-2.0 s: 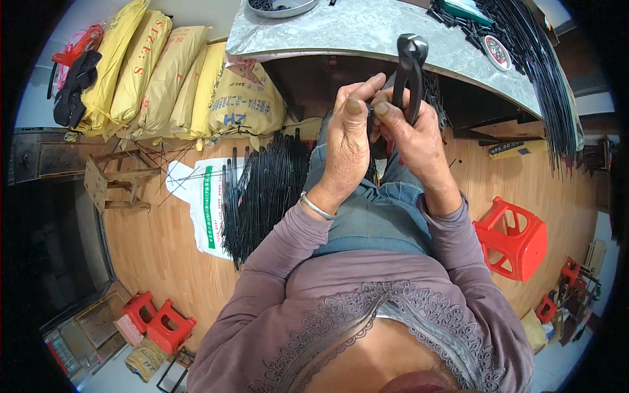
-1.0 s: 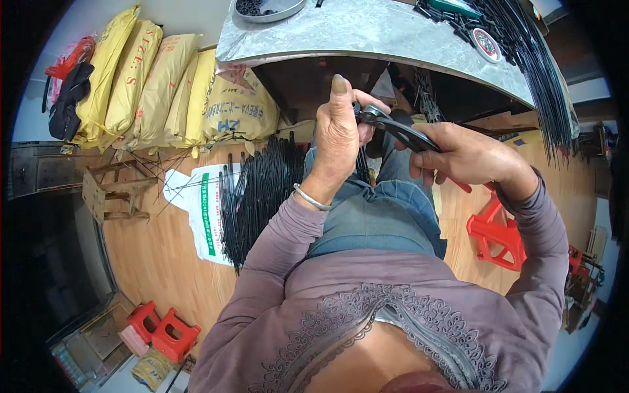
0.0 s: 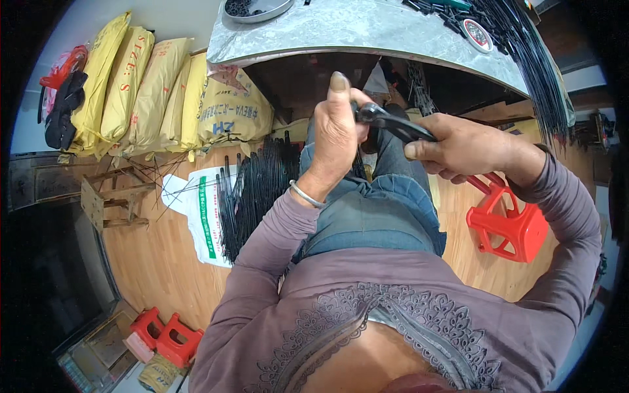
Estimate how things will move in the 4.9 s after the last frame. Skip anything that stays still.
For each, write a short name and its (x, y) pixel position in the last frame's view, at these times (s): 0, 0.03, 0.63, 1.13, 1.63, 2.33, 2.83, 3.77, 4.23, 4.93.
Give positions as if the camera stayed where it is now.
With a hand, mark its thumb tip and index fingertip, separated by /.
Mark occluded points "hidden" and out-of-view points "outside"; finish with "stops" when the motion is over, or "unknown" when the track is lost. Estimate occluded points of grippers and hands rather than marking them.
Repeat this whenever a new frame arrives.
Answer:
red-handled pincer pliers: (418, 136) (418, 137) (409, 37) (406, 30) (406, 32) (405, 30) stops
assembled black umbrella rib bundle with hub: (358, 147) (360, 149) (159, 106) hidden hidden hidden hidden hidden hidden hidden
round metal pan of black parts: (258, 8) (258, 8) (258, 8) (258, 8) (280, 3) stops
right hand: (405, 153)/(424, 161) (404, 152)/(423, 160) (400, 45)/(417, 36) (400, 34)/(411, 25) (403, 34)/(409, 22) (401, 31)/(407, 21) stops

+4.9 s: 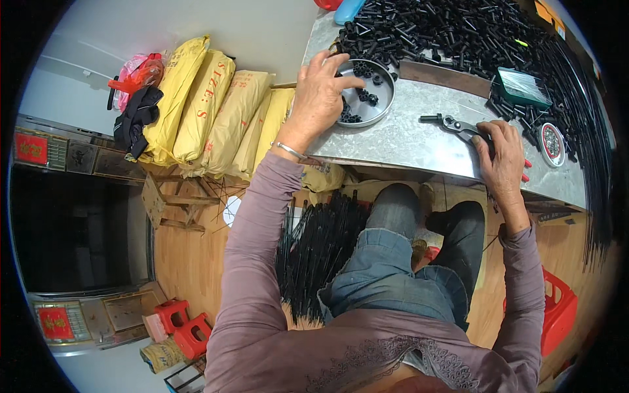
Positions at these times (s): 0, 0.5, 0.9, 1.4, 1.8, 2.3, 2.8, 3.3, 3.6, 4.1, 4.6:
red-handled pincer pliers: (480, 136) (480, 136) (481, 136) (479, 135) (480, 133) (485, 142) (477, 131) (476, 132) (486, 135) (535, 146) (545, 159)
bunch of loose black umbrella ribs: hidden hidden hidden hidden hidden hidden hidden hidden (586, 152) (594, 144) (599, 148)
left hand: (330, 87)/(360, 82) (310, 83)/(327, 66) (336, 77)/(357, 65) (345, 75)/(373, 66) (332, 74)/(350, 64) (349, 113)/(371, 100) (434, 138)/(447, 129) (439, 141)/(447, 119) (448, 140)/(458, 120) (487, 147)/(497, 132) (493, 142)/(501, 127)

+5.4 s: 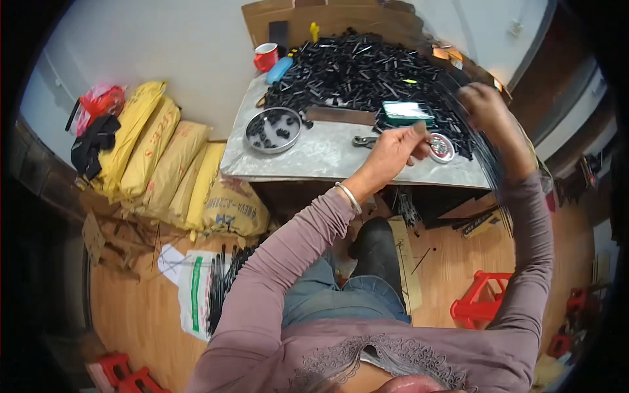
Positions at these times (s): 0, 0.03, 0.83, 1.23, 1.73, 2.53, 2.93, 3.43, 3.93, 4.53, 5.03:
bunch of loose black umbrella ribs: (470, 108) (457, 107) (344, 43) (349, 75) (354, 88) (360, 105) (318, 77) (325, 98) (268, 126) (276, 122) (254, 131)
left hand: (421, 132)/(424, 138) (423, 119)/(432, 132) (371, 28)/(370, 48) (302, 2)/(341, 19) (333, 31)/(347, 42) (320, 43)/(335, 52) (319, 33)/(330, 48) (333, 53)/(354, 74) (260, 80)/(277, 90) (269, 99)/(293, 101) (264, 99)/(277, 109)
right hand: (479, 89)/(475, 96) (461, 95)/(457, 102) (336, 97)/(337, 100) (355, 96)/(336, 108) (366, 120)/(352, 128) (386, 108)/(373, 114) (424, 76)/(413, 81) (348, 56)/(347, 52) (339, 60)/(342, 63) (285, 58)/(286, 66) (281, 52)/(278, 74)

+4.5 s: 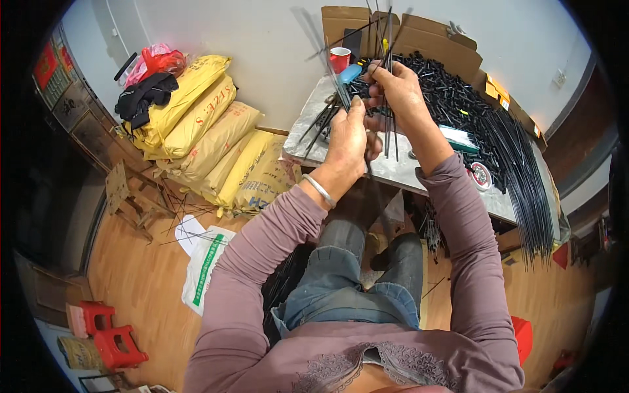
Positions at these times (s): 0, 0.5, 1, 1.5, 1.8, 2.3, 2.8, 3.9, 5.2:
bunch of loose black umbrella ribs: (356, 118) (339, 120) (275, 102) (344, 130) (321, 132) (305, 189) (300, 193) (280, 153) (278, 171)
left hand: (357, 97)/(374, 105) (357, 95)/(365, 106) (250, 31)/(278, 29) (354, 100)/(364, 110) (330, 81)/(346, 97) (263, 87)/(278, 92) (217, 105)/(227, 109) (285, 242)/(288, 245) (314, 240)/(305, 240)
right hand: (374, 67)/(372, 74) (376, 61)/(368, 79) (389, 74)/(385, 86) (409, 16)/(398, 19) (414, 48)/(402, 52) (316, 115)/(316, 126) (250, 166)/(264, 169) (298, 157)/(298, 145) (296, 177)/(294, 155)

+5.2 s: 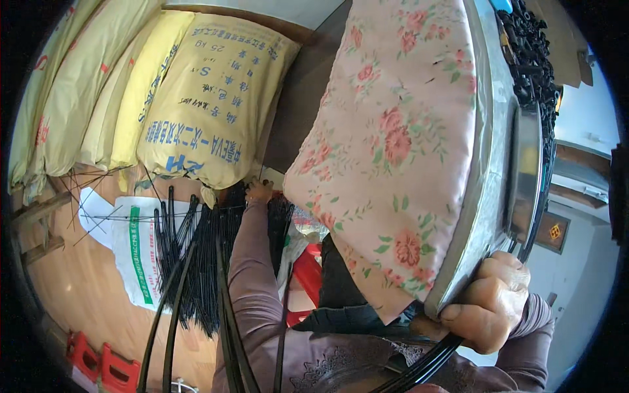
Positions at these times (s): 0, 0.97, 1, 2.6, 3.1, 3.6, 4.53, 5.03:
bunch of loose black umbrella ribs: (408, 375) (414, 387) (409, 365) (261, 209) (367, 378) (397, 386) (185, 268) (199, 357)
single black umbrella rib: hidden hidden hidden hidden (198, 149) (178, 156) (176, 189) (192, 381)
left hand: (270, 182)/(255, 178) (260, 189)/(257, 184) (266, 184)/(265, 180) (213, 204)/(217, 203) (207, 195)/(209, 193) (202, 195)/(206, 192) (198, 243)/(205, 239) (234, 390)/(236, 382)
right hand: (412, 323)/(449, 311) (404, 342)/(451, 331) (405, 330)/(450, 319) (464, 249)/(485, 225) (442, 278)/(489, 261) (429, 296)/(480, 278) (432, 262)/(454, 257) (303, 345)/(293, 310)

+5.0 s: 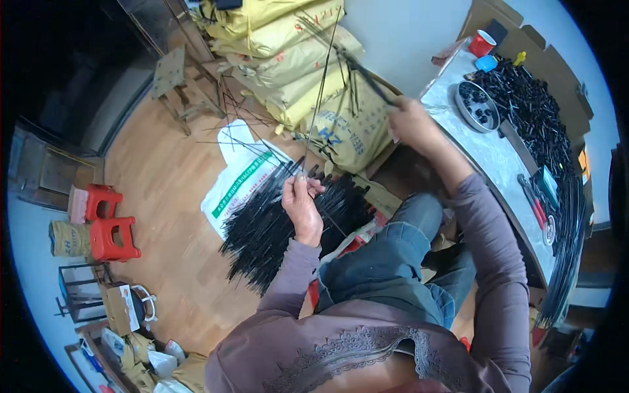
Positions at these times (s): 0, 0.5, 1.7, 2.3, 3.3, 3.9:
bunch of loose black umbrella ribs: (369, 79) (358, 103) (488, 206) (547, 161) (559, 171) (570, 197)
left hand: (297, 178)/(303, 177) (357, 206)/(360, 201) (505, 134)/(504, 132) (573, 122)/(569, 133) (575, 162)/(570, 165) (588, 189)/(580, 188)
right hand: (382, 111)/(382, 113) (344, 121)/(346, 118) (477, 242)/(471, 234) (490, 250)/(480, 250) (550, 201)/(547, 200) (554, 222)/(552, 218)

